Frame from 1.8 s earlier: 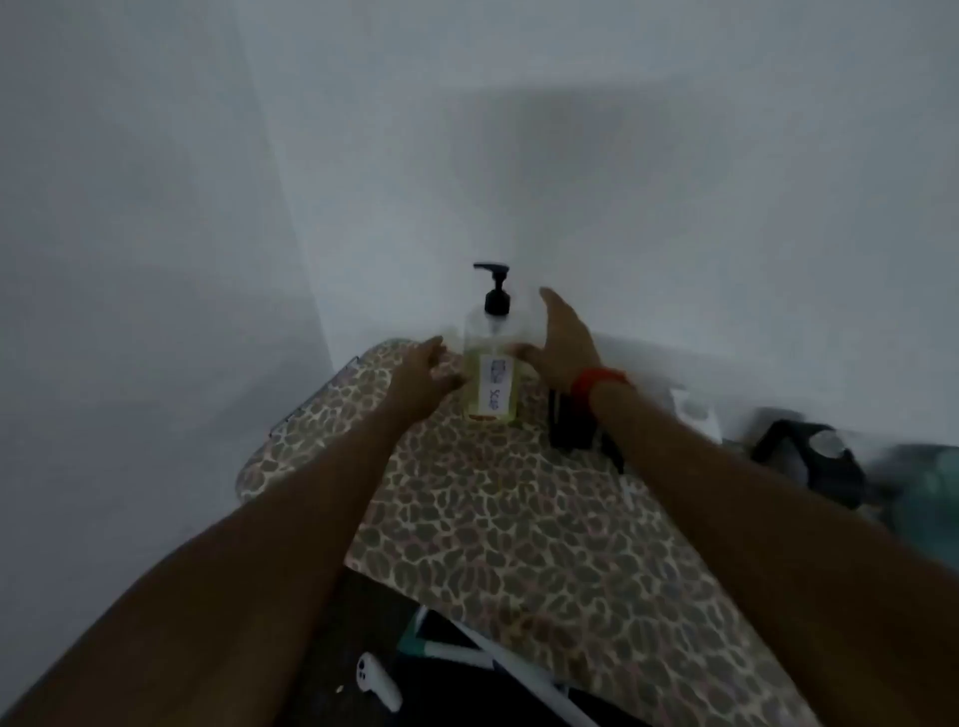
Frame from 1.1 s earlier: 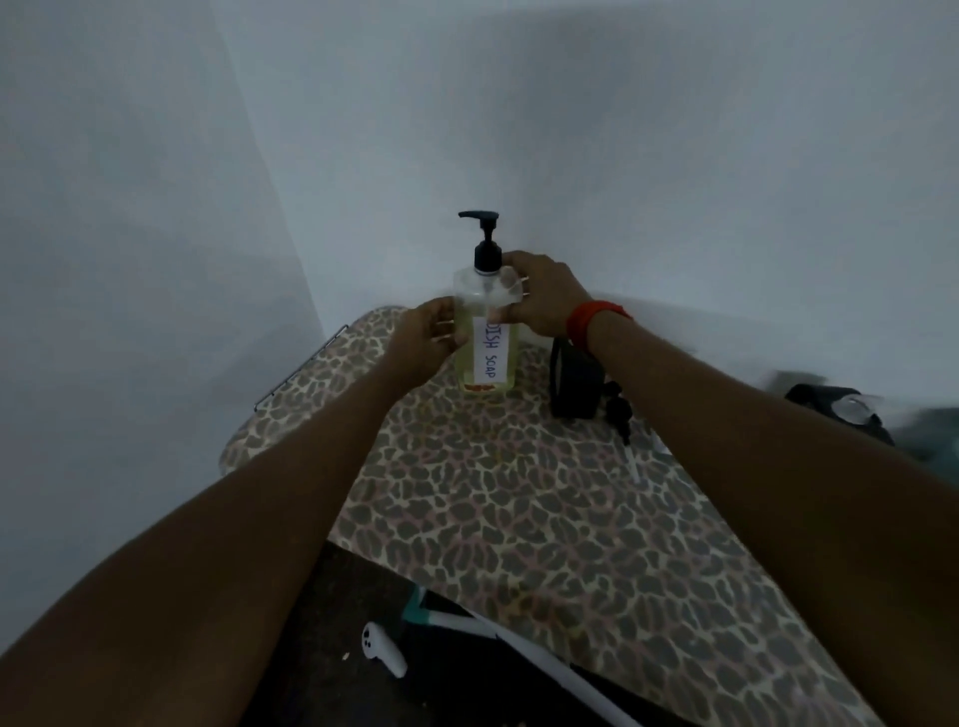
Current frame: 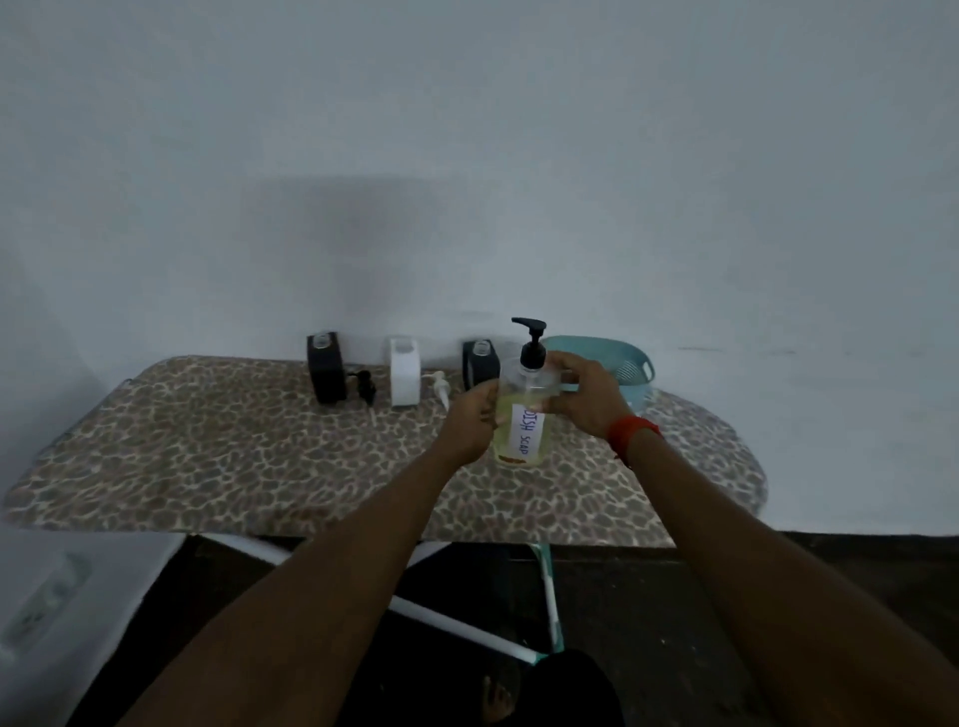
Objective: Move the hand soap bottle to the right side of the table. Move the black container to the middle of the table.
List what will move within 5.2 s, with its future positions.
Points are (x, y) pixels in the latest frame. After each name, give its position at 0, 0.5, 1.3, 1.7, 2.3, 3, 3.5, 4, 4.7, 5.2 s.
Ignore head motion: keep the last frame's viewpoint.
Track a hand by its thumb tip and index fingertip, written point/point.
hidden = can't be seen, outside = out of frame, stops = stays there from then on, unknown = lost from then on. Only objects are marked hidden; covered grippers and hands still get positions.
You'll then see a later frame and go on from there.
clear bottle labelled dish soap: (524, 415) (550, 419) (555, 399) (555, 399) (555, 399) (555, 399) (555, 399) (555, 399) (555, 399) (553, 414)
black square container with clear window: (327, 369) (327, 369) (327, 369) (326, 364) (314, 363) (347, 417) (344, 439) stops
black pump cap with long tube: (533, 345) (560, 358) (563, 352) stops
left hand: (499, 416)/(509, 388) (522, 425)/(532, 394) (335, 374)/(333, 362) (341, 363)/(308, 358) (318, 373)/(305, 369) (318, 417)/(318, 391) (306, 435)/(325, 417) (281, 449)/(284, 440) (390, 331)/(378, 316) (575, 413)/(537, 353)
right hand: (535, 412)/(545, 362) (560, 418)/(573, 372) (441, 356)/(452, 338) (363, 325)/(344, 303) (331, 338)/(310, 330) (367, 416)/(368, 385) (358, 419)/(372, 405) (346, 362)/(358, 358) (476, 302)/(477, 286) (557, 363)/(582, 345)

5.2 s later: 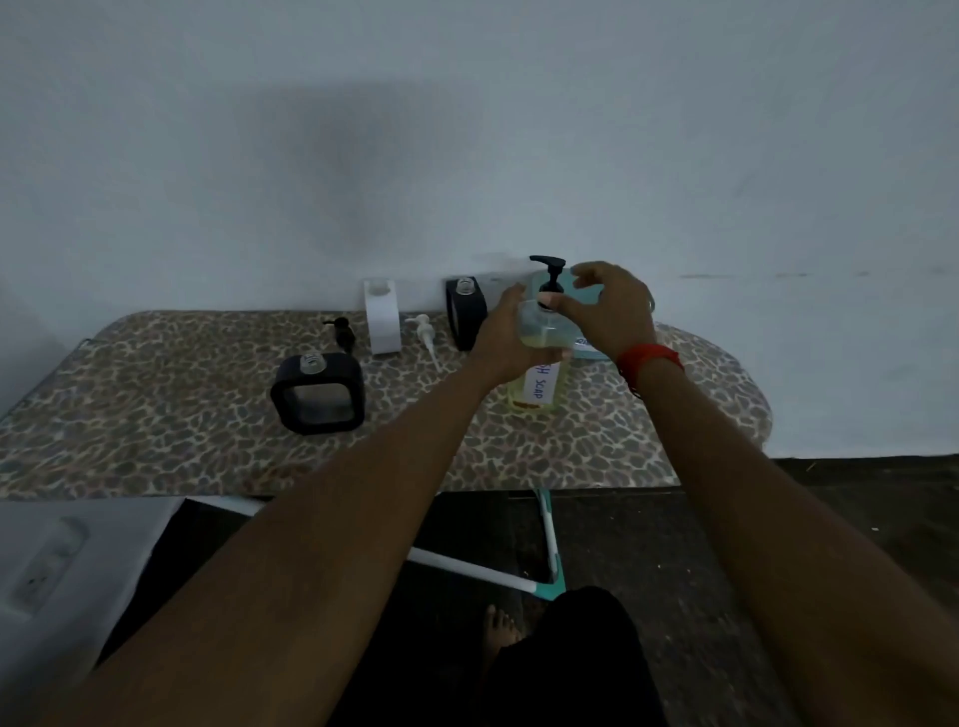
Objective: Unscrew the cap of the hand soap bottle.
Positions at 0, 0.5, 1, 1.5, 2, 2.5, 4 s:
clear bottle labelled dish soap: (542, 354) (540, 356) (540, 361) (521, 365) (485, 360) (471, 373) (459, 378)
black pump cap with long tube: (551, 279) (548, 281) (559, 284) (539, 252) (486, 215) (441, 215) (478, 197)
left hand: (565, 351)/(523, 288) (560, 347)/(532, 302) (572, 354)/(545, 318) (538, 352)/(526, 323) (494, 313)/(480, 304) (431, 295)/(457, 289) (444, 326)/(437, 308)
right hand: (543, 296)/(573, 275) (538, 302)/(554, 298) (523, 283)/(551, 295) (501, 275)/(520, 283) (492, 226)/(486, 198) (430, 228)/(444, 211) (439, 227)/(478, 191)

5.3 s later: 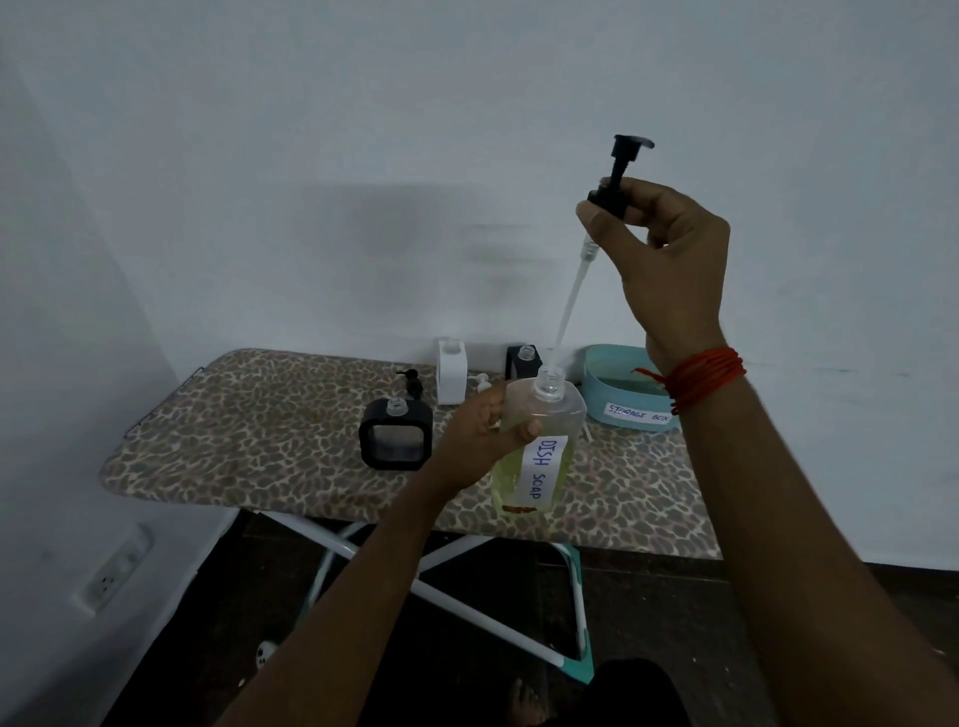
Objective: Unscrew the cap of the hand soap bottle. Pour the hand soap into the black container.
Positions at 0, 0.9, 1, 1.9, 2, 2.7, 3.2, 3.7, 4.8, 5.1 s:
clear bottle labelled dish soap: (536, 445) (542, 450) (543, 447) (534, 438) (533, 437) (520, 411) (543, 385) (542, 399) (506, 422) (511, 423)
black pump cap with long tube: (614, 184) (659, 166) (677, 145) (598, 435) (600, 443) hidden hidden hidden (588, 434) (588, 434)
left hand: (538, 422)/(538, 384) (540, 428)/(544, 396) (543, 424)/(546, 395) (530, 408)/(527, 393) (528, 409)/(526, 395) (504, 380)/(515, 363) (510, 315)/(545, 318) (506, 346)/(532, 330) (389, 454)/(376, 422) (403, 465)/(388, 437)
right hand: (590, 206)/(602, 191) (623, 186)/(643, 185) (642, 162)/(659, 161) (606, 444)/(602, 438) (608, 450)/(605, 444) (549, 402)/(547, 363) (565, 332)/(543, 318) (551, 343)/(533, 331) (500, 381)/(494, 362) (499, 382)/(496, 364)

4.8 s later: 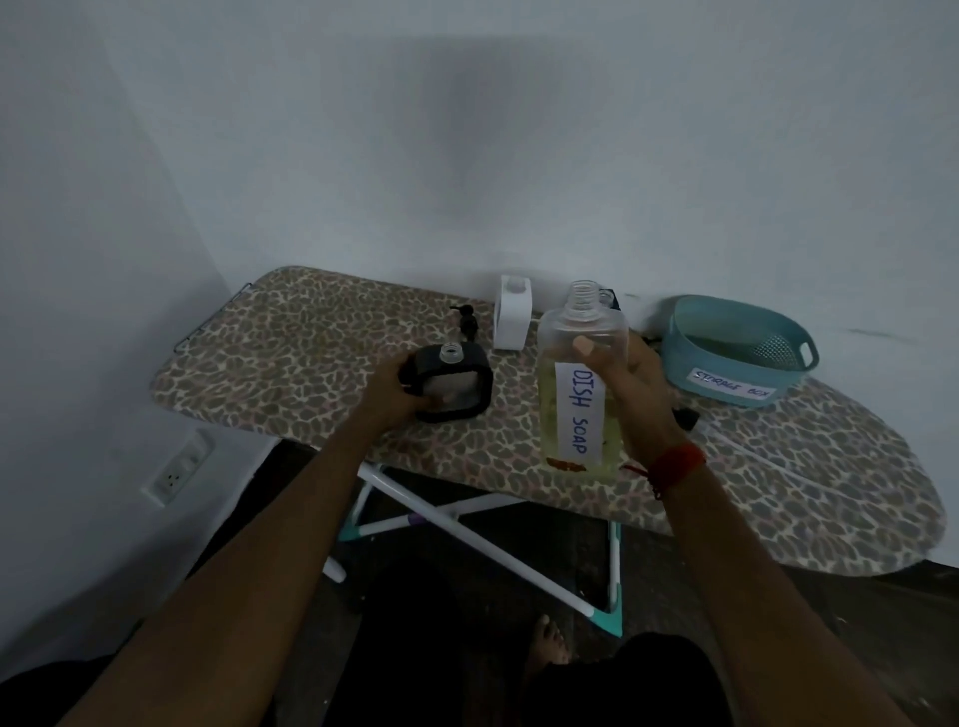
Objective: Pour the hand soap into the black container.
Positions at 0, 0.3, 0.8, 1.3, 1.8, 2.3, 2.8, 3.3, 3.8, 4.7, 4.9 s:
clear bottle labelled dish soap: (581, 390) (587, 391) (636, 369) (649, 415) (637, 372) (635, 362) (637, 360) (638, 354) (639, 353) (636, 346) (638, 345)
black square container with clear window: (448, 382) (459, 389) (481, 360) (495, 387) (504, 354) stops
left hand: (437, 400)/(425, 363) (452, 415)/(437, 382) (481, 380)/(458, 357) (498, 420)/(475, 385) (514, 381)/(490, 345) stops
right hand: (580, 339)/(574, 314) (579, 340)/(576, 316) (604, 319)/(605, 289) (576, 383)/(587, 356) (573, 347)/(588, 330) (573, 346)/(596, 327) (569, 349)/(593, 322) (565, 346)/(585, 323) (565, 346)/(589, 327) (559, 344)/(583, 324) (558, 342)/(581, 320)

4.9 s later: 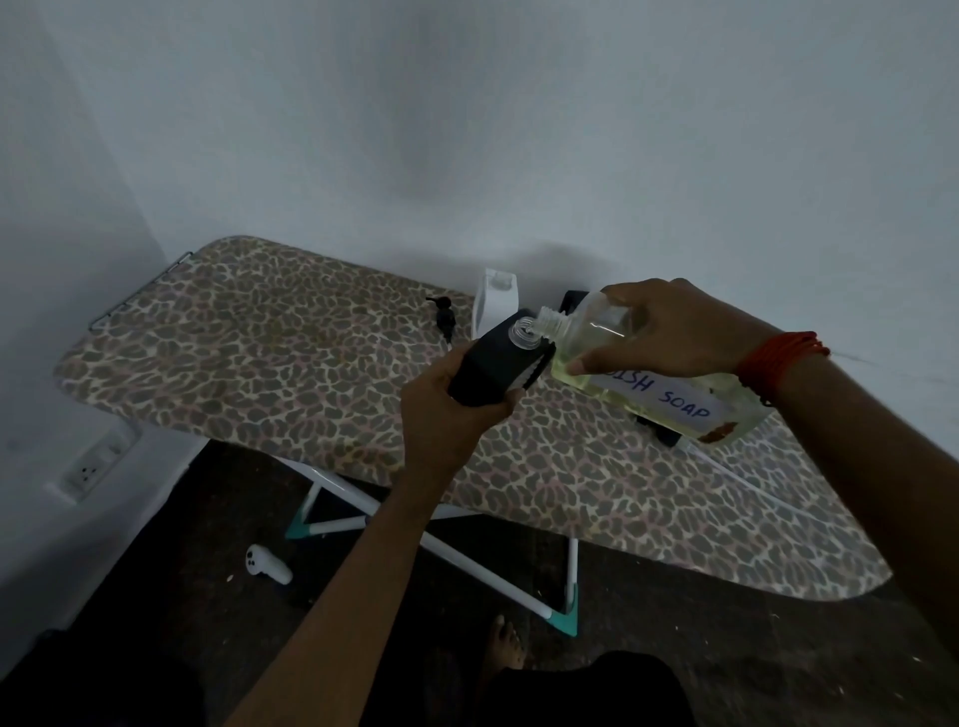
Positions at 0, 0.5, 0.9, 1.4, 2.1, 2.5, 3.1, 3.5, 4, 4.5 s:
right hand: (566, 361)/(593, 338) (567, 360)/(603, 334) (568, 360)/(595, 338) (575, 361)/(581, 312) (573, 355)/(584, 318) (573, 358)/(584, 328) (573, 359)/(583, 313) (574, 360)/(593, 316) (572, 360)/(587, 316) (575, 357)/(595, 329)

